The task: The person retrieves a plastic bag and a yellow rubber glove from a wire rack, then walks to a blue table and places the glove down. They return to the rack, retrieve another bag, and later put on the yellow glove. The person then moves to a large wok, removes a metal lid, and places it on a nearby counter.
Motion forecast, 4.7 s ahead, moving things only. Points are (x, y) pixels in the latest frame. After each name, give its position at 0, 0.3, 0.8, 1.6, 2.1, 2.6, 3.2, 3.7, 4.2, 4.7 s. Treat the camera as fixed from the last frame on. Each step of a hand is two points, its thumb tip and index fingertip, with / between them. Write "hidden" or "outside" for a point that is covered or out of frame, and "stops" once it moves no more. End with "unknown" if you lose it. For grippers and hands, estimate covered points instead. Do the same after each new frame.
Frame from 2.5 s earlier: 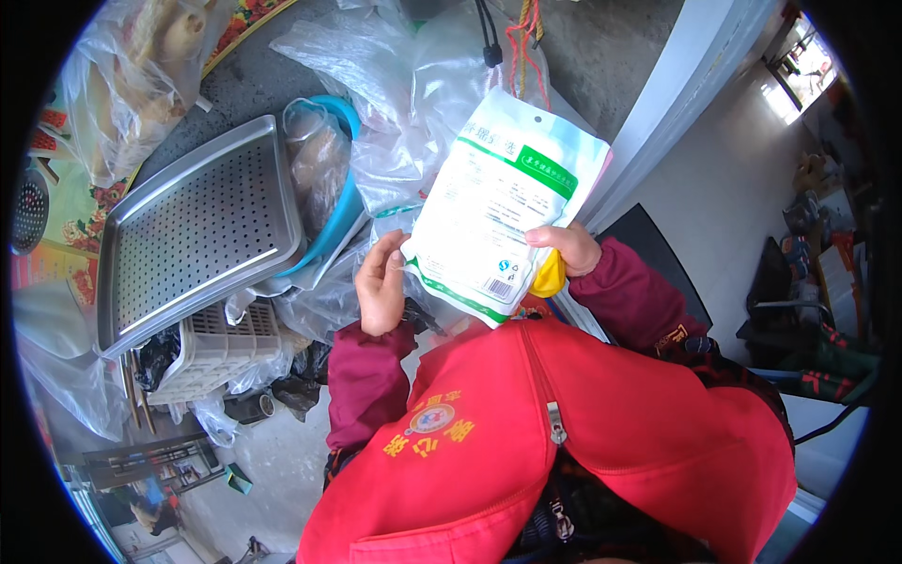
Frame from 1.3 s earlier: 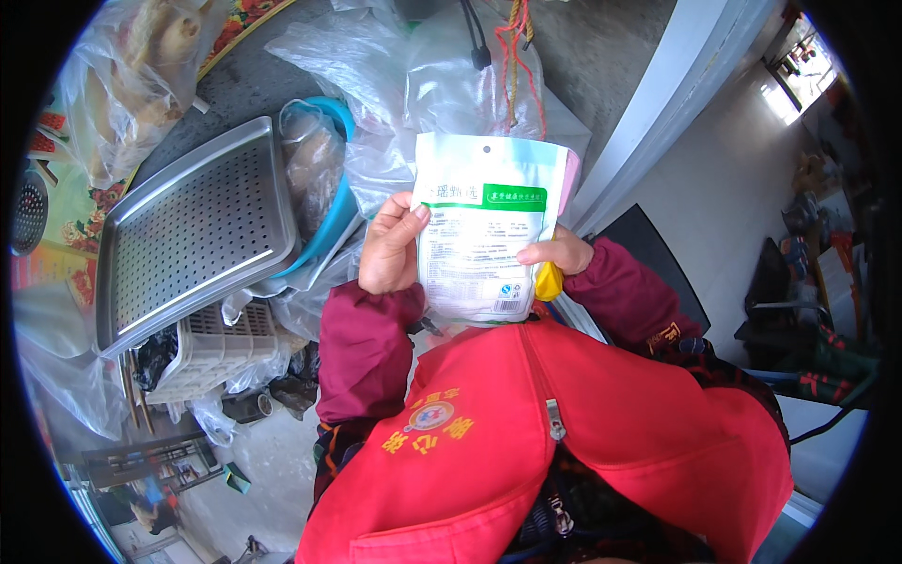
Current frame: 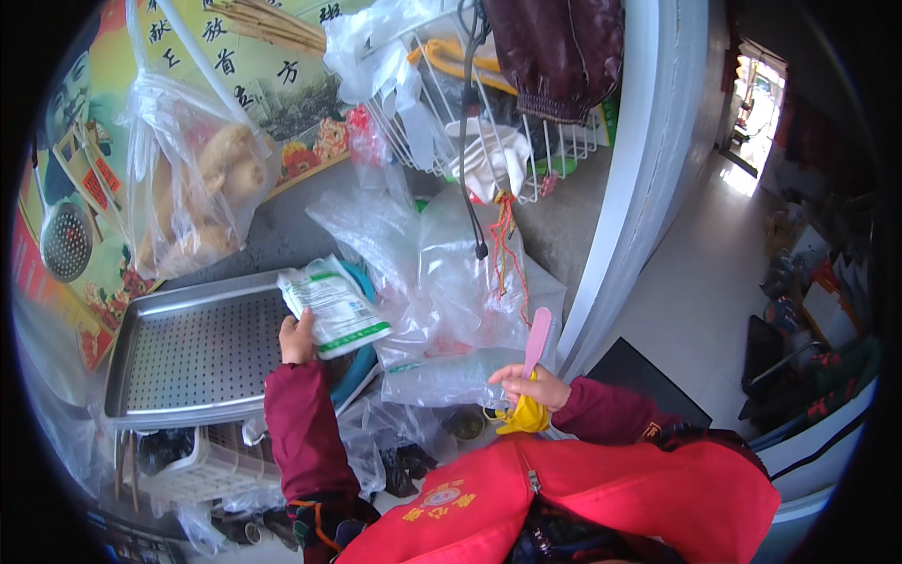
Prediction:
pink scrub brush: (537, 343) (564, 343) (596, 342) (628, 352) (619, 351) (610, 347) (598, 341) (587, 337) (587, 344) (598, 345)
yellow rubber glove: (526, 415) (537, 417) (552, 410) (582, 408) (581, 406) (577, 404) (573, 398) (570, 398) (569, 404) (577, 402)
dark maroon sleeve cover: (555, 54) (555, 54) (555, 54) outside outside outside stops
left hand: (310, 310)/(308, 314) (313, 262)/(288, 252) (463, 29)/outside outside outside (536, 107)/(546, 97) (530, 153)/(537, 130) (536, 165)/(522, 141) (547, 154)/(548, 149) (548, 157)/(548, 153)
right hand: (504, 383)/(492, 384) (524, 381)/(512, 380) (550, 368)/(540, 366) (587, 367)/(576, 367) (582, 368)/(572, 368) (573, 367)/(565, 370) (564, 363)/(557, 367) (557, 364)/(549, 369) (556, 371)/(549, 376) (566, 368)/(562, 373)

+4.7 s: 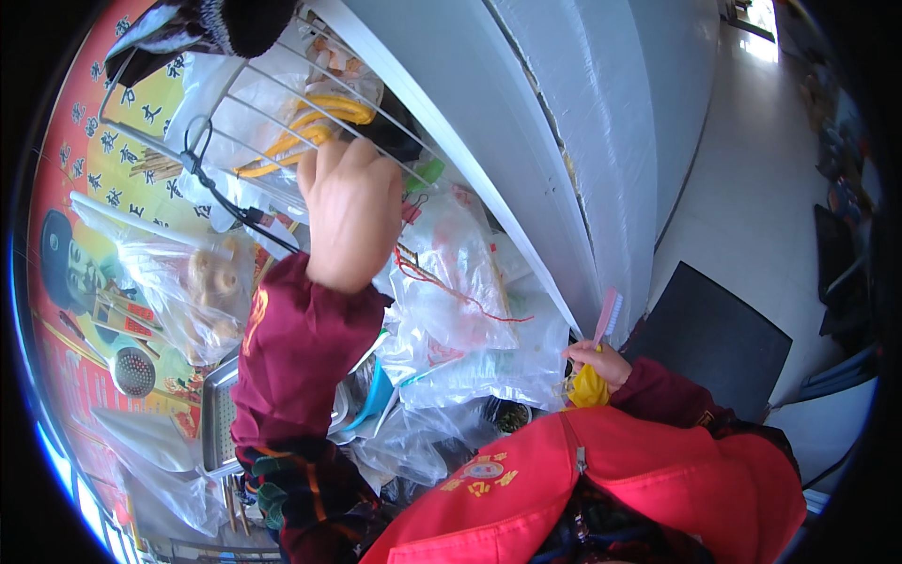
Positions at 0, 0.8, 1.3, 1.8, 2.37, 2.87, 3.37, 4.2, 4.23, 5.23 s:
left hand: (394, 184)/(391, 181) (402, 215)/(396, 191) (430, 213)/(396, 194) (408, 195)/(398, 184) (387, 178)/(386, 176) (373, 185)/(369, 184) (327, 219)/(325, 222) (383, 212)/(372, 182) (387, 213)/(380, 182) (319, 272)/(309, 257)

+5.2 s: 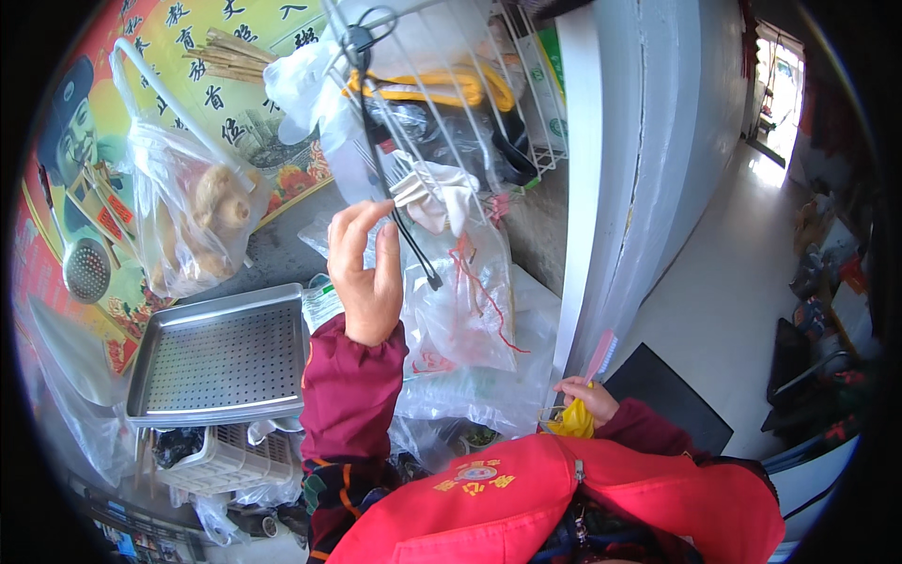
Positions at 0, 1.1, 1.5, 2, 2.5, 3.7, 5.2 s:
pink scrub brush: (600, 357) (561, 338) (555, 330) (550, 329) (548, 323) (559, 332) (557, 333)
yellow rubber glove: (574, 420) (517, 405) (511, 396) stops
white translucent plastic bag: (307, 87) (307, 87) (307, 87) (307, 87) (307, 87) (393, 80) (300, 65)
white translucent plastic bag: hidden (296, 116) (296, 116) (296, 116) (296, 116) hidden (376, 61)
left hand: (389, 227)/(389, 208) (451, 228)/(423, 175) (374, 153)/(345, 132) (367, 159)/(352, 130) (370, 173)/(357, 150) (394, 59)/(397, 44) (275, 60)/(286, 45)
right hand: (564, 387)/(557, 390) (518, 361)/(517, 359) (513, 352)/(512, 350) stops

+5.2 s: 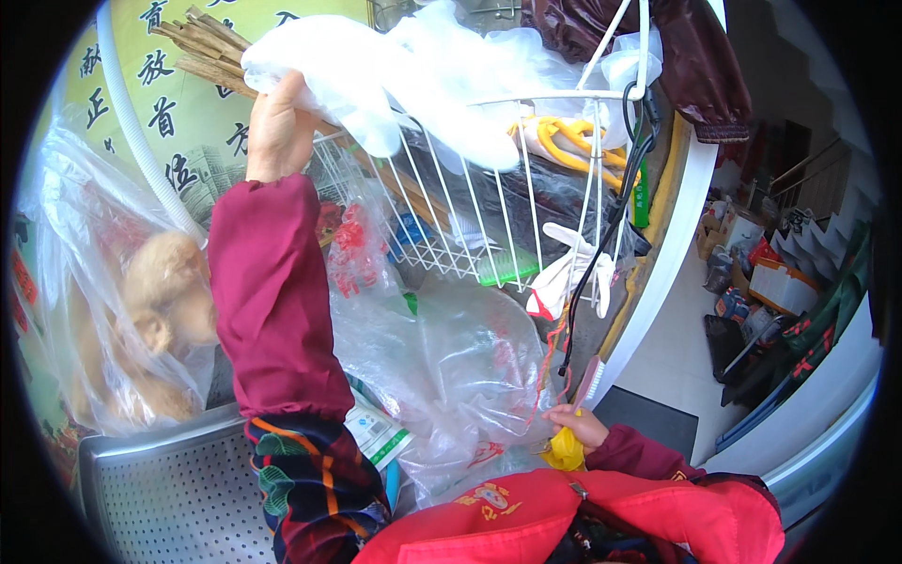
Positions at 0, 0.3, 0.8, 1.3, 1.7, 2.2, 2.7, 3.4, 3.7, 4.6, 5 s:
pink scrub brush: (588, 384) (589, 385) (590, 385) (593, 386) (590, 386) (587, 385) (604, 378) (608, 369) (604, 358) (592, 395) (560, 394)
yellow rubber glove: (564, 450) (566, 449) (566, 450) (567, 450) (566, 452) (566, 451) (580, 455) (600, 450) (589, 450) (563, 462) (518, 487)
white translucent plastic bag: (352, 82) (348, 119) (442, 261) (465, 317) (415, 351) (306, 360) (305, 376) (374, 443) (491, 494) (577, 495) (561, 509)
white translucent plastic bag: (451, 106) (449, 124) (351, 162) (362, 190) (361, 197) (376, 270) stops
left hand: (295, 68)/(302, 54) (275, 116)/(289, 88) (326, 258)/(326, 227) (346, 241)/(324, 209) (343, 273)/(343, 266) (239, 329)/(223, 325) (180, 339)/(180, 305) (267, 374)/(255, 377) (456, 485)/(449, 469) (550, 473)/(535, 443) (516, 495)/(503, 460)
right hand: (553, 416)/(545, 417) (553, 416)/(546, 418) (555, 415)/(548, 417) (555, 415)/(549, 416) (556, 416)/(549, 418) (554, 416)/(548, 418) (570, 418)/(566, 421) (587, 412)/(580, 419) (582, 395)/(575, 408) (578, 446)/(546, 431) (530, 478)/(488, 454)

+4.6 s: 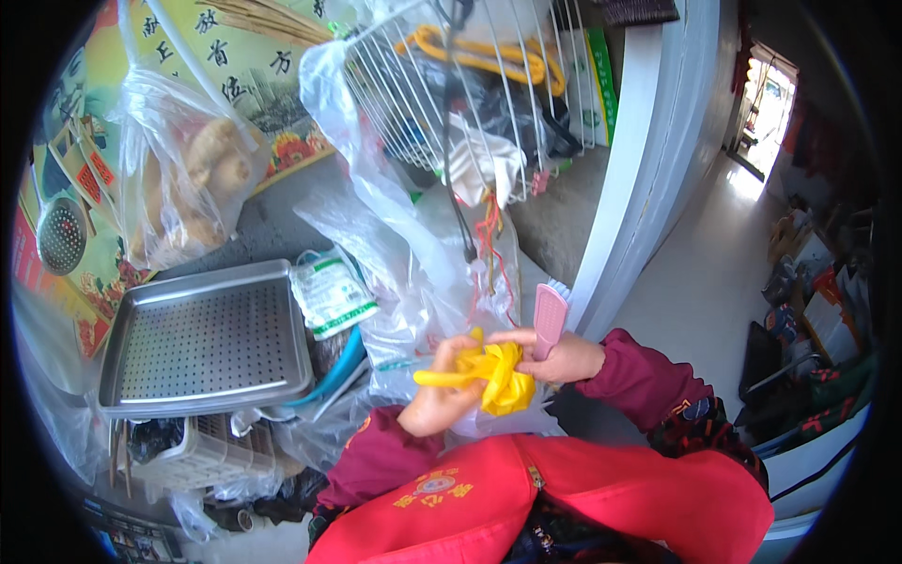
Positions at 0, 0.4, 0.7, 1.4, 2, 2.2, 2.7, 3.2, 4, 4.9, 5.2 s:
pink scrub brush: (548, 321) (492, 295) (430, 214) (434, 286) (349, 469) (317, 510) outside outside hidden hidden hidden
yellow rubber glove: (496, 376) (442, 367) (393, 320) (389, 348) (367, 520) (346, 554) outside outside hidden hidden hidden
white translucent plastic bag: (500, 419) (456, 413) (402, 392) (374, 429) (381, 563) outside outside outside hidden hidden hidden
left hand: (481, 382)/(472, 345) (425, 377)/(415, 333) (361, 342)/(323, 285) (368, 405)/(350, 353) (355, 544)/(334, 525) outside outside unknown
right hand: (516, 367)/(493, 340) (443, 368)/(419, 333) (363, 298)/(350, 282) (377, 328)/(368, 320) (345, 518)/(339, 517) (322, 554)/(320, 556) outside outside unknown

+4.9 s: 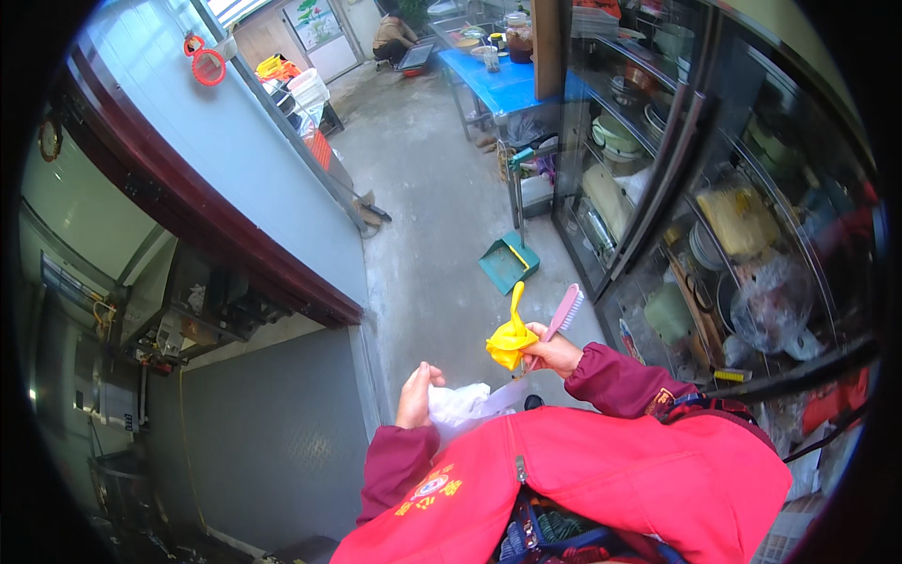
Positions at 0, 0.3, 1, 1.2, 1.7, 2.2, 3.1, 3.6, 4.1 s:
pink scrub brush: (562, 313) (531, 266) (487, 175) (512, 84) (425, 143) (354, 220) (378, 171) (435, 121) (467, 109)
yellow rubber glove: (510, 340) (489, 296) (468, 199) (491, 97) (501, 72) stops
white translucent plastic bag: (462, 406) (437, 350) (382, 259) (371, 245) (362, 225) (331, 250) (348, 235) (389, 185) (405, 160)
left hand: (422, 366)/(437, 375) (400, 313)/(413, 322) (358, 233)/(367, 240) (345, 225)/(354, 230) (330, 220)/(340, 221) (292, 260)/(304, 255) (326, 259)/(323, 256) (365, 221)/(365, 221) (366, 196)/(365, 199)
right hand: (518, 345)/(515, 338) (494, 291)/(491, 286) (463, 188)/(463, 191) (485, 97)/(490, 97) (418, 159)/(417, 163) (355, 228)/(359, 239) (363, 194)/(364, 196) (415, 134)/(416, 134) (447, 119)/(450, 118)

